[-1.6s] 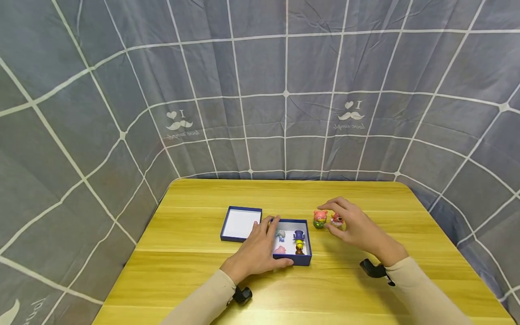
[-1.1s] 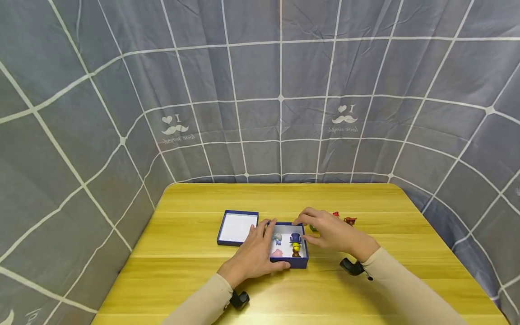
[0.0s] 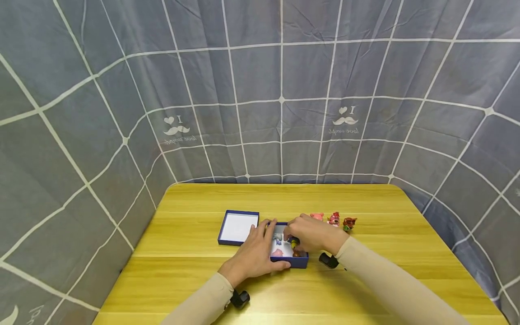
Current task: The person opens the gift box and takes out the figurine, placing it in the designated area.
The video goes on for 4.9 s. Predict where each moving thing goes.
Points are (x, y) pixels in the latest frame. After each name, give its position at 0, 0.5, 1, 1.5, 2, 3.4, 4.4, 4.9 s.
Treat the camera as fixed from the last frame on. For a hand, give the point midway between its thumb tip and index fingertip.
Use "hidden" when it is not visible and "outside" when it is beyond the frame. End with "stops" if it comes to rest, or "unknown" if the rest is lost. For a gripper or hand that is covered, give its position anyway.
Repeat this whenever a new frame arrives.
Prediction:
blue and yellow figurine: (293, 242) (292, 245) (288, 245) (285, 240) (284, 233) (308, 226) (316, 237) (317, 238)
right hand: (288, 247) (287, 251) (283, 252) (278, 247) (278, 238) (305, 227) (314, 236) (316, 237)

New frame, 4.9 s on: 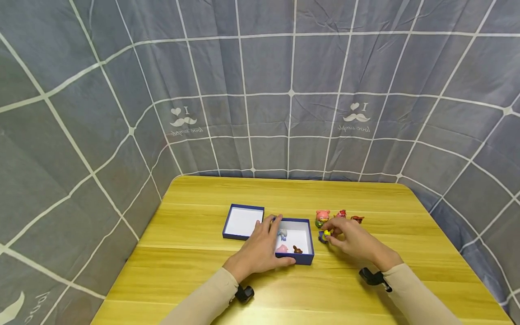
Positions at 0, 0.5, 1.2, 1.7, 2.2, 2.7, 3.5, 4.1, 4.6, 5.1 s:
small brown figurine: (297, 250) (297, 250) (297, 250) (297, 250) (297, 250) (297, 250) (297, 250) (294, 246) (291, 240) (291, 237)
right hand: (322, 235) (323, 236) (323, 235) (318, 229) (296, 241) (290, 247) (292, 249) (290, 242) (290, 235) (291, 235)

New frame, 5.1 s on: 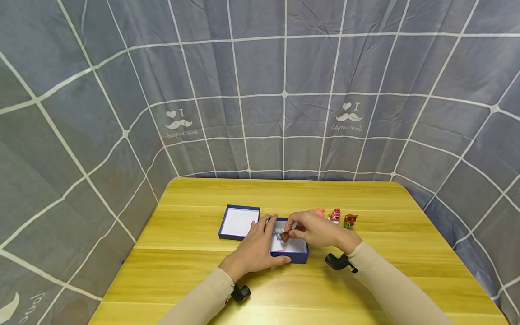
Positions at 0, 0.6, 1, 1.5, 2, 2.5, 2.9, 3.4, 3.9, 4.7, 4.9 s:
small brown figurine: (286, 236) (288, 235) (290, 234) (292, 234) (291, 232) (295, 229) (301, 227) (308, 227) (318, 225) (329, 223) (331, 223)
right hand: (286, 234) (289, 237) (290, 237) (290, 235) (292, 233) (295, 230) (299, 227) (307, 225) (316, 223) (330, 222) (333, 222)

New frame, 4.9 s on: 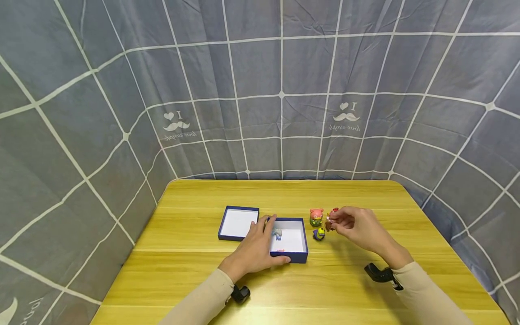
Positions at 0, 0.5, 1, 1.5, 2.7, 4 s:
small brown figurine: (328, 225) (333, 228) (334, 231) stops
right hand: (330, 223) (335, 227) (334, 230) (334, 234) (332, 235) (333, 229)

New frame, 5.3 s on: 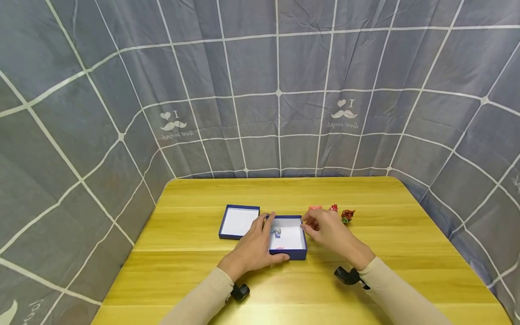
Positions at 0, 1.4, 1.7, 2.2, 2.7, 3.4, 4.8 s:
right hand: (300, 226) (273, 229) (270, 232) (271, 234) (271, 239) (273, 238) (273, 232)

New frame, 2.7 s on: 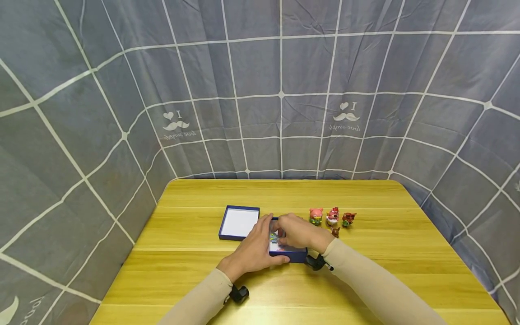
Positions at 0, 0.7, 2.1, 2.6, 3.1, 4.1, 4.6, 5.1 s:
light blue pony figurine: (275, 237) (276, 239) (278, 233) (280, 231) (284, 231) (294, 232) (300, 234) (310, 235)
right hand: (272, 240) (274, 240) (274, 234) (276, 231) (279, 228) (289, 234) (295, 235) (305, 236)

